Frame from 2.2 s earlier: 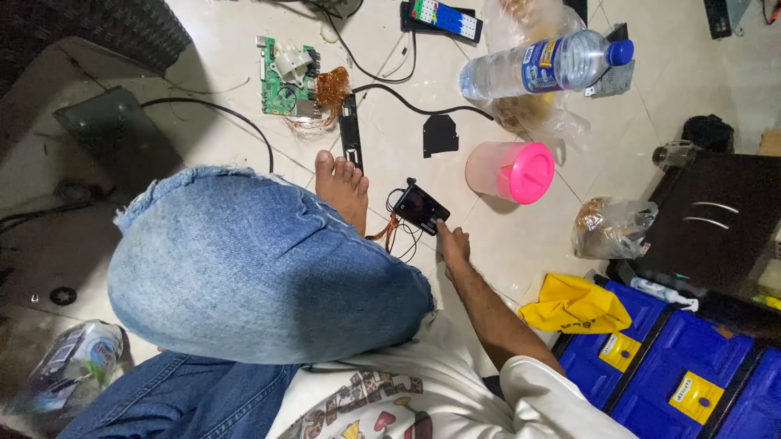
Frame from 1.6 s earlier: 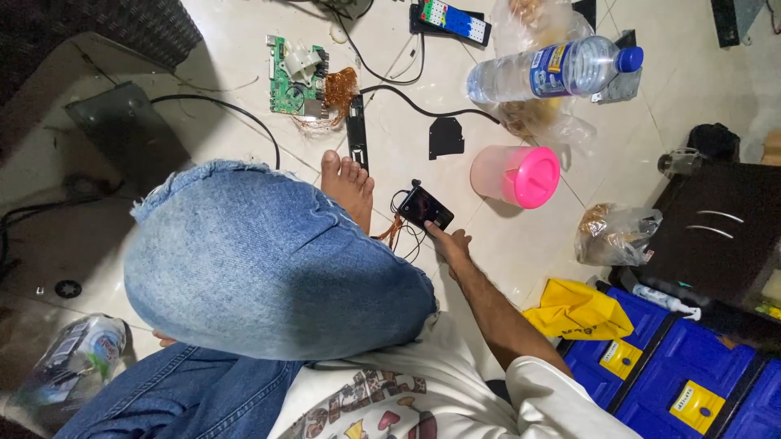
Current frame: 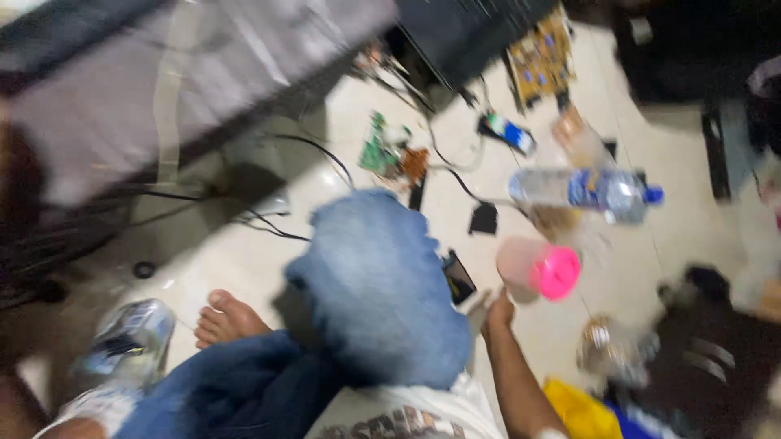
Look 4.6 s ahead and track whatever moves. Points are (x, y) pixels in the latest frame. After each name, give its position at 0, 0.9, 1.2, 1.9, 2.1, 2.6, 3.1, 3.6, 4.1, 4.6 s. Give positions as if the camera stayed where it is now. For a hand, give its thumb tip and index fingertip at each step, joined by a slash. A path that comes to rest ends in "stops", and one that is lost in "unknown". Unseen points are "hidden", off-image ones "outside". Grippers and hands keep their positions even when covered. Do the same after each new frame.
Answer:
thin white wire: hidden outside outside outside (49, 1) outside outside outside (49, 45) (62, 100)
left hand: (39, 114)/(16, 63) outside outside outside outside outside outside outside outside outside
right hand: (501, 281)/(495, 297) outside outside unknown

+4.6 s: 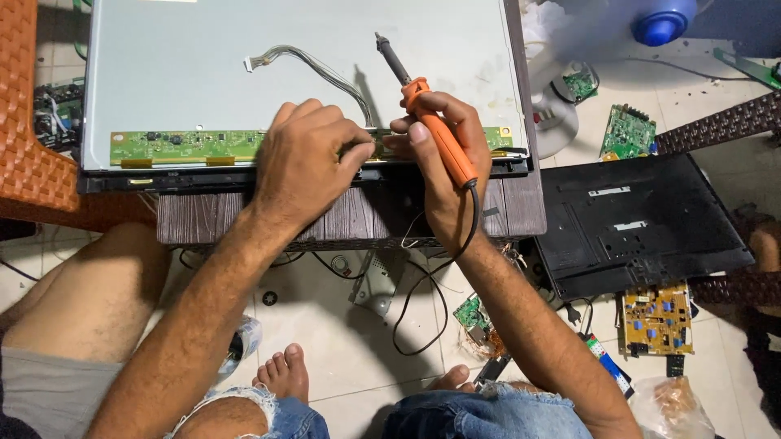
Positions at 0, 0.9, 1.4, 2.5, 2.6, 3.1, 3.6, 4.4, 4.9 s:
orange-handled soldering iron: (415, 95) (407, 97) (404, 103) (405, 106) (408, 104) (416, 99) (418, 102) (521, 74) (495, 107)
thin white wire: (420, 216) (414, 214) (417, 217) (406, 221) (409, 220) (421, 182) (424, 181) (442, 193) (441, 189)
small bright green tool: hidden (320, 170) (322, 169) (321, 168) (314, 165) (313, 184) stops
left hand: (368, 144)/(363, 145) (361, 153)/(355, 153) (360, 150)/(358, 151) (365, 144)/(373, 149) (355, 146)/(359, 148) (352, 178)/(351, 176) (351, 179)/(349, 178) (351, 175)/(347, 172) (353, 175)/(349, 170)
right hand: (423, 124)/(425, 96) (396, 138)/(416, 99) (393, 136)/(412, 108) (389, 140)/(414, 110) (393, 139)/(418, 109) (420, 126)/(430, 100) (425, 126)/(431, 102) (550, 94)/(553, 79) (525, 106)/(524, 118)

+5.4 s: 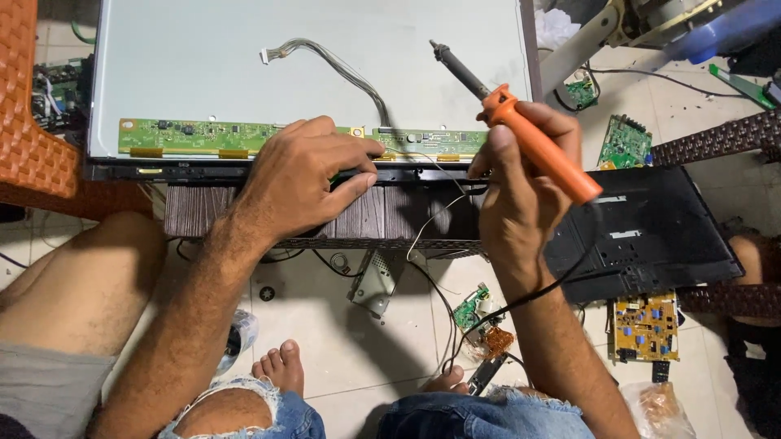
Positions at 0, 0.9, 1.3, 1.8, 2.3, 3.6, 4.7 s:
orange-handled soldering iron: (498, 106) (466, 114) (468, 119) (467, 118) (462, 112) (424, 112) (401, 117)
thin white wire: (463, 193) (456, 181) (460, 179) (464, 178) (460, 180) (390, 141) (383, 147)
left hand: (373, 174)/(369, 169) (376, 176)/(372, 169) (377, 174)/(372, 170) (377, 174)/(369, 171) (376, 172)/(372, 165) (376, 150)/(373, 147) (376, 151)/(367, 151)
right hand: (501, 132)/(520, 113) (488, 124)/(490, 118) (489, 126)/(492, 123) (487, 128)/(491, 122) (470, 130)/(491, 118) (429, 134)/(441, 113) (409, 145)/(422, 119)

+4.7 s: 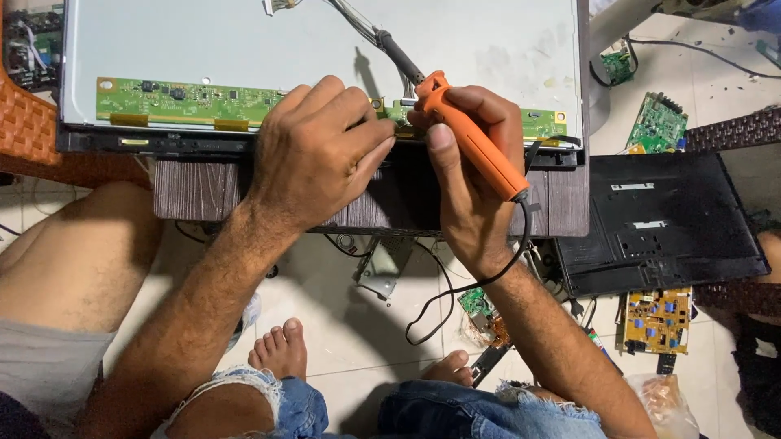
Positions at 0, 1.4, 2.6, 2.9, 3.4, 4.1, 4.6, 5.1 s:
orange-handled soldering iron: (432, 94) (429, 90) (440, 120) (440, 120) (439, 119) (441, 118) (444, 117) (452, 112)
left hand: (395, 131)/(385, 130) (399, 148)/(393, 147) (398, 142)/(387, 147) (390, 128)/(387, 129) (392, 130)/(380, 125) (391, 132)/(389, 125) (393, 126)/(389, 120) (395, 126)/(390, 121)
right hand: (441, 129)/(456, 97) (443, 136)/(453, 94) (423, 150)/(419, 137) (420, 153)/(418, 139) (422, 157)/(416, 142) (425, 158)/(417, 142) (428, 159)/(423, 139) (419, 149)/(421, 133)

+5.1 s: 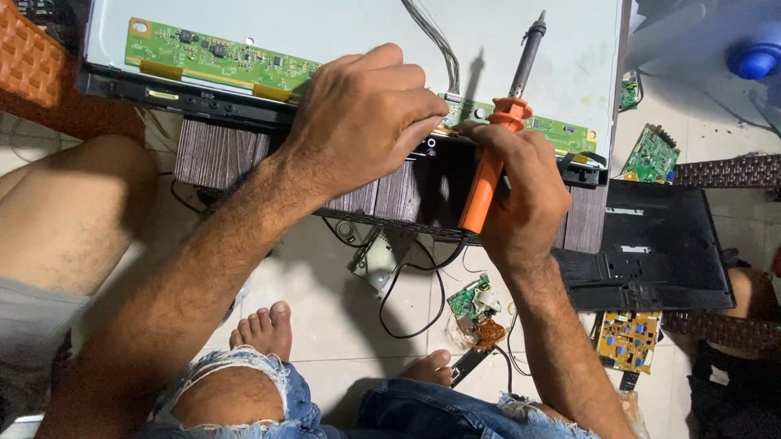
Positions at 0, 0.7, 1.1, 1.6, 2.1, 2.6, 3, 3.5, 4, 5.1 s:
orange-handled soldering iron: (510, 112) (518, 104) stops
right hand: (466, 146)/(476, 130) (487, 135)/(483, 121) (487, 134)/(483, 121) (485, 131)/(485, 119) (488, 132)/(485, 124) (471, 136)/(479, 123) (473, 134)/(479, 124) (476, 132)/(481, 120) stops

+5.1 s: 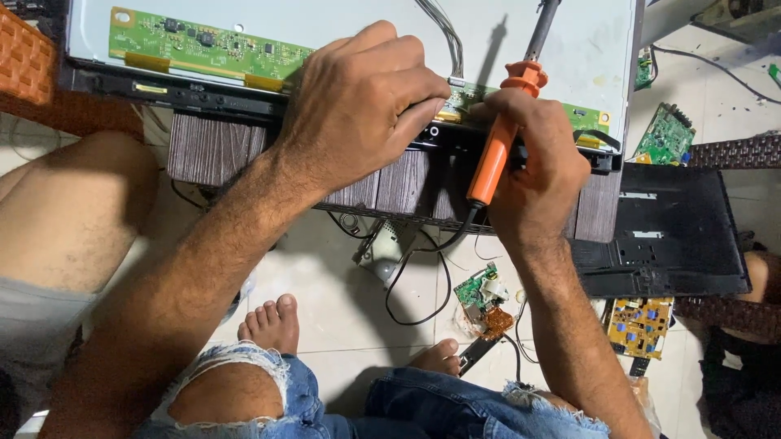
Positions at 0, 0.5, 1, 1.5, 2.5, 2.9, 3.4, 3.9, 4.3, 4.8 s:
orange-handled soldering iron: (525, 77) (523, 76) (522, 76) (522, 76) (520, 76) (518, 76) (518, 77) (567, 80) (585, 98) (580, 130)
thin white wire: (458, 107) (458, 106) (459, 106) (461, 107) (460, 107) (463, 107) (461, 106) (485, 112) (503, 124) (512, 143)
small bright green tool: hidden hidden hidden hidden hidden hidden hidden (385, 102) (428, 143) (430, 148)
left hand: (443, 99)/(435, 96) (443, 99)/(434, 98) (443, 105)/(437, 99) (439, 103)/(444, 96) (432, 95)/(442, 92) (435, 96)/(442, 94) (428, 91)/(440, 89) (423, 81)/(447, 83) (492, 128)/(478, 122) (508, 144)/(509, 136)
right hand: (485, 116)/(490, 100) (487, 115)/(488, 100) (487, 115)/(486, 102) (489, 118)/(488, 100) (485, 115)/(487, 101) (485, 114)/(483, 100) (490, 110)/(482, 101) (511, 119)/(518, 103) (506, 135)/(528, 119) (500, 184)/(535, 154)

